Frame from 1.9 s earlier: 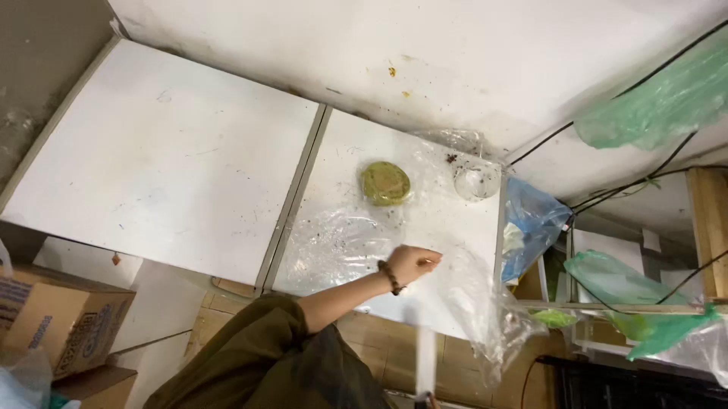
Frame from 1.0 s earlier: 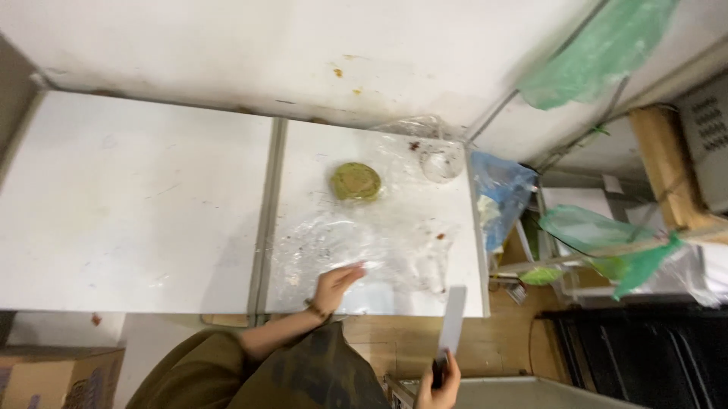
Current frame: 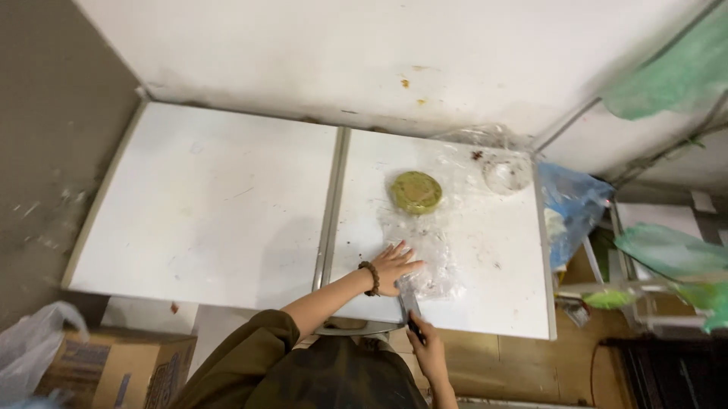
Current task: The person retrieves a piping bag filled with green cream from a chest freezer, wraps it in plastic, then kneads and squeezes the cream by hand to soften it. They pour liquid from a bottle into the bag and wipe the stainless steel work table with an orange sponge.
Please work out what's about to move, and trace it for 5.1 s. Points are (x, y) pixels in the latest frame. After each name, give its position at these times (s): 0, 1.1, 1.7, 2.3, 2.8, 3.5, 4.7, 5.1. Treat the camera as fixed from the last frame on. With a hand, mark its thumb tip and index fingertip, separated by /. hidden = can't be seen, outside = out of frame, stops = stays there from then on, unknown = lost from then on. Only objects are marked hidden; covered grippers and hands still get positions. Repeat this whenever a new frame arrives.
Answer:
black-handled cleaver knife: (411, 307) (540, 253) (508, 204) (516, 234) (502, 250) (513, 305) (521, 284) (521, 284)
crumb-speckled clear plastic wrap: (423, 256) (466, 154) (463, 172) (484, 176) (484, 187) (470, 198) (463, 191) (478, 195)
small round clear plastic container: (505, 174) (505, 174) (505, 174) (505, 174) (505, 174) (505, 174) (478, 210) (485, 209)
left hand: (394, 289)/(421, 263) (459, 172)/(454, 156) (460, 233)/(452, 219) (489, 207)/(488, 208) (496, 223)/(492, 224) (461, 227)/(477, 225) (446, 212)/(477, 203) (472, 227)/(461, 209)
right hand: (408, 331)/(411, 311) (516, 291)/(521, 275) (490, 231)/(486, 221) (494, 233)/(484, 228) (488, 251)/(475, 251) (514, 335)/(511, 312) (458, 205)/(461, 203) (517, 225)/(518, 207)

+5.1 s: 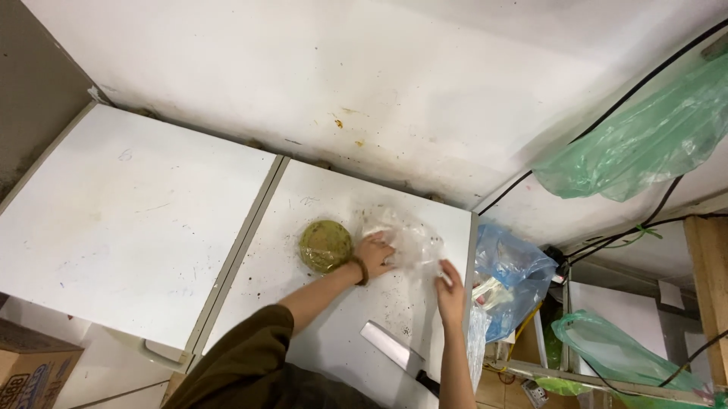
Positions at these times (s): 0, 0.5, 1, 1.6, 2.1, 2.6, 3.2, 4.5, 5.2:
crumb-speckled clear plastic wrap: (403, 240) (407, 253) (375, 270) (371, 277) (406, 273) (402, 280) (457, 185) (412, 205) (412, 205)
round green sponge cake layer: (325, 245) (325, 245) (325, 245) (325, 245) (325, 245) (325, 245) (311, 240) (370, 253) (370, 253)
white chest freezer lid: (131, 222) (131, 222) (131, 222) (131, 222) (131, 222) (131, 222) (131, 222) (131, 218) (119, 166)
left hand: (397, 272)/(391, 252) (388, 263)/(396, 259) (372, 311)/(363, 301) (383, 279)/(384, 277) (400, 259)/(411, 250) (403, 283)/(404, 256) (357, 269)/(353, 237) (183, 354)/(175, 346) (156, 258)/(160, 243)
right hand: (438, 278)/(443, 260) (377, 281)/(393, 252) (381, 287)/(389, 281) (370, 291)/(364, 291) (418, 300)/(421, 281) (415, 286)/(405, 274) (470, 197)/(481, 181) unknown

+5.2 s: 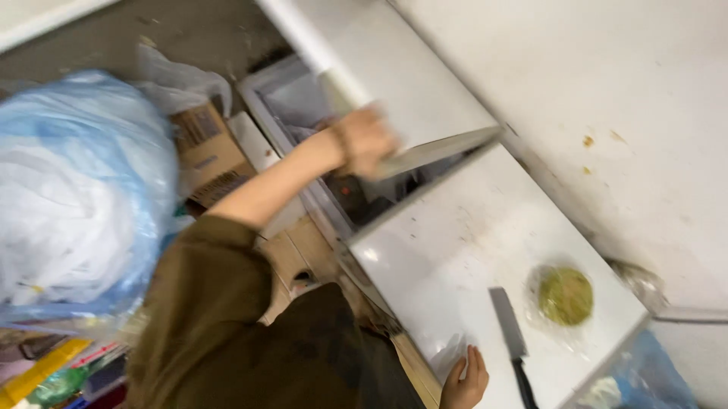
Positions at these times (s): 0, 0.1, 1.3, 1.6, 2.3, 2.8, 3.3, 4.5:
white chest freezer lid: (381, 74) (409, 63) (473, 55) stops
piping bag of white cream: hidden hidden (336, 126) (336, 126) (368, 157) (364, 143) (302, 94) (183, 106)
left hand: (381, 167)/(386, 157) (443, 121)/(444, 96) (279, 166)/(279, 156) (258, 149)/(269, 141) (276, 235)/(286, 224) (280, 220)/(289, 216) (249, 112)/(243, 73) (178, 87)/(188, 94)
right hand: (464, 355)/(471, 346) (450, 340)/(455, 332) (320, 151)/(292, 153) (272, 161)/(273, 141) (353, 161)/(353, 158) (362, 147)/(371, 141) (300, 99)/(295, 107) (220, 163)/(225, 142)

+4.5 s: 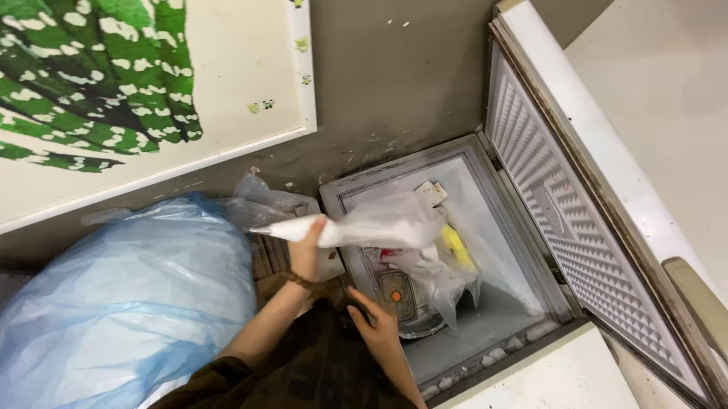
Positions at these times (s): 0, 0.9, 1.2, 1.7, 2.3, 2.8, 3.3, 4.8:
piping bag of white cream: (318, 232) (441, 256) stops
nearly empty green piping bag: hidden hidden hidden (372, 251) (373, 246) (422, 254) (431, 254) outside
clear plastic piping bag: hidden hidden hidden (374, 254) (375, 249) (425, 260) (438, 261) outside
small pink piping bag: (385, 224) (385, 224) (385, 224) (386, 263) (404, 293) stops
left hand: (323, 221)/(326, 221) (378, 289)/(371, 266) (385, 290)/(376, 264) (380, 286)/(374, 262) (385, 285)/(381, 259) (390, 279)/(382, 255) (428, 244)/(433, 224) outside
right hand: (351, 308)/(356, 283) (412, 237)/(414, 237) (380, 225)/(379, 220) (381, 269)/(383, 257) (374, 253)/(381, 242) (434, 266)/(431, 246) (454, 279)/(450, 256) outside

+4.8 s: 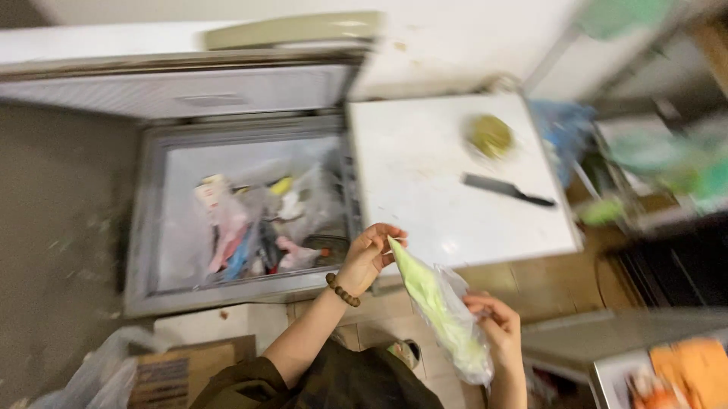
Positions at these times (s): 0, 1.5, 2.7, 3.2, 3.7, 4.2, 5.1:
nearly empty green piping bag: (438, 304) outside outside stops
clear plastic piping bag: (449, 309) outside (687, 403) outside (616, 372) (589, 354) (558, 247)
piping bag filled with green cream: hidden outside outside outside outside outside (640, 340)
left hand: (383, 245)/(397, 236) outside (688, 384)/(683, 360) outside (618, 340)/(611, 339) (563, 303)/(583, 325) (532, 227)/(541, 227)
right hand: (480, 324)/(470, 304) outside outside outside outside outside (669, 352)/(642, 333)

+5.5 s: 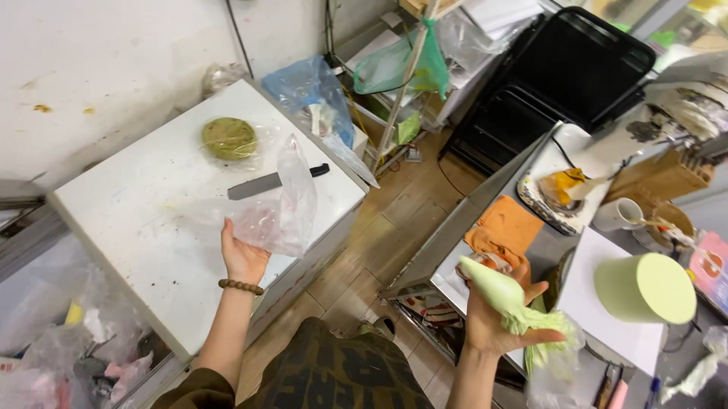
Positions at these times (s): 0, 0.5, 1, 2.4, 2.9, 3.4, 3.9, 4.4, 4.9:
clear plastic piping bag: (264, 216) (338, 250) (392, 247) (380, 270) (404, 252) (397, 256) (396, 266) (408, 256) (398, 232)
piping bag filled with green cream: (510, 304) (513, 307) (439, 277) (394, 281) (422, 257) (417, 250) (399, 271) (444, 248) (425, 226)
left hand: (225, 219)/(253, 208) (299, 236)/(321, 234) (363, 248)/(387, 243) (373, 297)/(382, 280) (411, 275)/(416, 270) (409, 264)/(410, 260) (398, 249)/(418, 255) (418, 272)/(415, 271) (410, 244)/(403, 246)
right hand: (560, 332)/(540, 284) (568, 305)/(529, 318) (470, 272)/(444, 270) (398, 277)/(397, 265) (425, 247)/(417, 238) (456, 209)/(441, 225) (427, 246)/(396, 234) (472, 211)/(460, 231) (456, 189)/(450, 203)

